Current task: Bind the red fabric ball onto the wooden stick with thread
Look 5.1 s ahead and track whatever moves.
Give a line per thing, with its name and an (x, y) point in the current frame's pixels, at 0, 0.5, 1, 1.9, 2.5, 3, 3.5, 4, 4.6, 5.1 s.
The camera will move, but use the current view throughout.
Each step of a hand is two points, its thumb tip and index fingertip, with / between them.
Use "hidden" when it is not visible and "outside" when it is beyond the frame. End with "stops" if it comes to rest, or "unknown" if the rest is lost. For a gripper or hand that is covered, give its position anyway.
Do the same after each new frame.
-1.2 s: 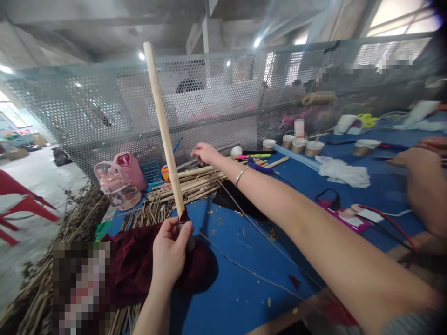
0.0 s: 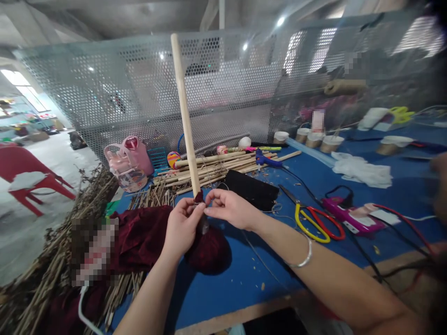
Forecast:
wooden stick with red fabric ball: (189, 147) (192, 147) (208, 150) (218, 151) (203, 153) (204, 150) (199, 150) (209, 150) (204, 153) (200, 144)
thin grey thread: (251, 248) (255, 249) (256, 250) (258, 251) (262, 247) (260, 246) (255, 246) (255, 246) (259, 254) (262, 251)
left hand: (206, 203)/(200, 204) (203, 210)/(201, 204) (211, 213)/(199, 202) (222, 224)/(217, 218) (217, 219)/(203, 212) (217, 220)/(202, 212) (216, 218)/(200, 211) (217, 220)/(210, 214) (220, 219)/(207, 212) (217, 217)/(204, 212)
right hand: (203, 213)/(208, 208) (206, 209)/(209, 209) (207, 209)/(202, 201) (212, 218)/(210, 207) (214, 211)/(216, 212) (217, 215)/(213, 218) (216, 210)/(212, 214) (217, 214)/(208, 207) (212, 212)/(209, 204) (217, 212)/(219, 211)

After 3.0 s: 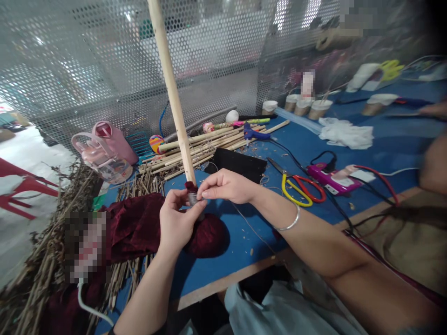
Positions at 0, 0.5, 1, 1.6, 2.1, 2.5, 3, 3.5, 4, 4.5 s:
wooden stick with red fabric ball: (180, 128) (176, 129) (187, 128) (181, 132) (175, 121) (172, 119) (179, 113) (178, 117) (179, 113) (190, 104)
thin grey thread: (246, 221) (242, 220) (241, 221) (246, 227) (248, 224) (245, 224) (244, 227) (245, 232) (243, 227) (245, 228)
left hand: (204, 201)/(188, 196) (203, 199)/(186, 195) (203, 202)/(197, 196) (206, 200)/(193, 194) (202, 199)/(191, 195) (201, 200)/(189, 196) (201, 205)/(191, 199) (201, 202)/(189, 191) (200, 201)/(188, 195) (201, 200)/(201, 191)
right hand: (202, 197)/(199, 200) (201, 192)/(198, 196) (202, 195)/(195, 190) (197, 194)/(195, 186) (202, 193)/(205, 192) (200, 190)/(201, 190) (200, 194)/(195, 188) (191, 194)/(189, 189) (195, 190)/(199, 188) (197, 192)/(195, 185)

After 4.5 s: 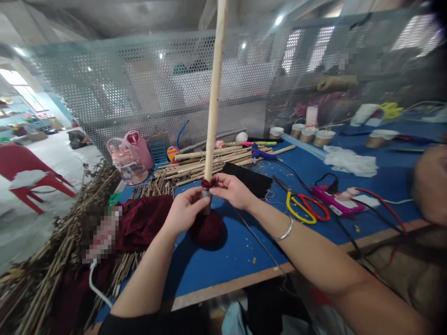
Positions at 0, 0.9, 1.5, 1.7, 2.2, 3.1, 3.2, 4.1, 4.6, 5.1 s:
wooden stick with red fabric ball: (213, 123) (214, 127) (218, 130) (205, 129) (198, 130) (199, 132) (201, 132) (197, 133) (200, 132) (216, 130)
left hand: (213, 200)/(212, 194) (210, 200)/(203, 194) (210, 201)/(201, 193) (211, 201)/(203, 194) (211, 202)/(206, 195) (210, 199)/(200, 192) (210, 199)/(200, 192) (211, 201)/(198, 194) (211, 201)/(200, 195) (216, 203)/(204, 189)

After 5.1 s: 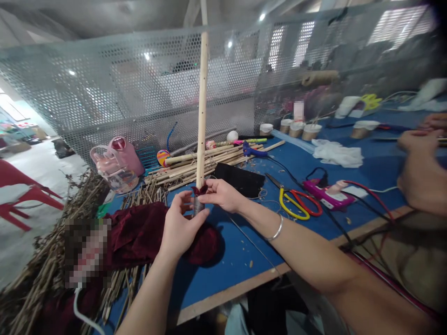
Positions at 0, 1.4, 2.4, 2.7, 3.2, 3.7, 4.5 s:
wooden stick with red fabric ball: (202, 132) (201, 128) (184, 134) (196, 144) (177, 145) (182, 136) (191, 132)
left hand: (206, 208)/(194, 194) (203, 207)/(191, 196) (203, 205)/(191, 199) (203, 206)/(199, 199) (200, 206)/(188, 201) (204, 206)/(190, 201) (198, 203)/(190, 197)

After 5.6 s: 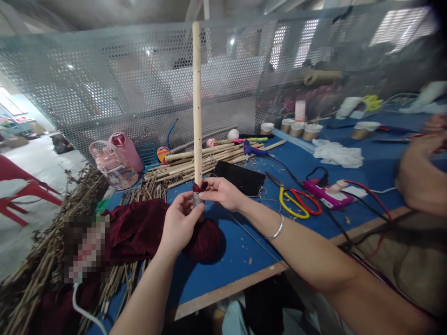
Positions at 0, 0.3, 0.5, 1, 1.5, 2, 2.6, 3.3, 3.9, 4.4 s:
wooden stick with red fabric ball: (198, 138) (187, 140) (188, 137) (189, 135) (189, 133) (202, 135) (184, 134) (191, 130) (182, 134) (183, 132)
left hand: (205, 204)/(197, 195) (202, 203)/(191, 197) (202, 203)/(192, 198) (203, 204)/(193, 198) (202, 203)/(191, 197) (207, 211)/(204, 203) (202, 203)/(190, 196) (204, 205)/(192, 197) (203, 204)/(193, 196) (202, 204)/(198, 193)
right hand: (198, 197)/(196, 192) (198, 196)/(203, 197) (199, 198)/(198, 200) (204, 201)/(204, 206) (202, 197)/(203, 199) (205, 203)/(196, 195) (199, 196)/(200, 193) (200, 194)/(200, 192) (197, 196)/(199, 192) (199, 194)/(203, 195)

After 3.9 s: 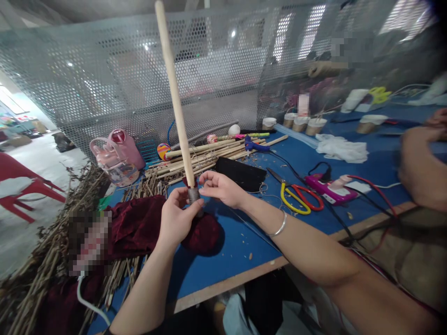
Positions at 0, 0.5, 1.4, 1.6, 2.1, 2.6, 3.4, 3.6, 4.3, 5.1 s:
wooden stick with red fabric ball: (182, 128) (183, 127) (191, 126) (185, 125) (187, 126) (190, 126) (211, 123) (205, 125) (187, 125) (177, 126)
left hand: (203, 200)/(193, 192) (202, 200)/(198, 189) (198, 196)/(189, 181) (196, 194)/(188, 188) (195, 195)/(188, 190) (197, 197)/(188, 192) (196, 194)/(193, 190) (200, 198)/(192, 190) (201, 198)/(196, 190) (201, 197)/(188, 192)

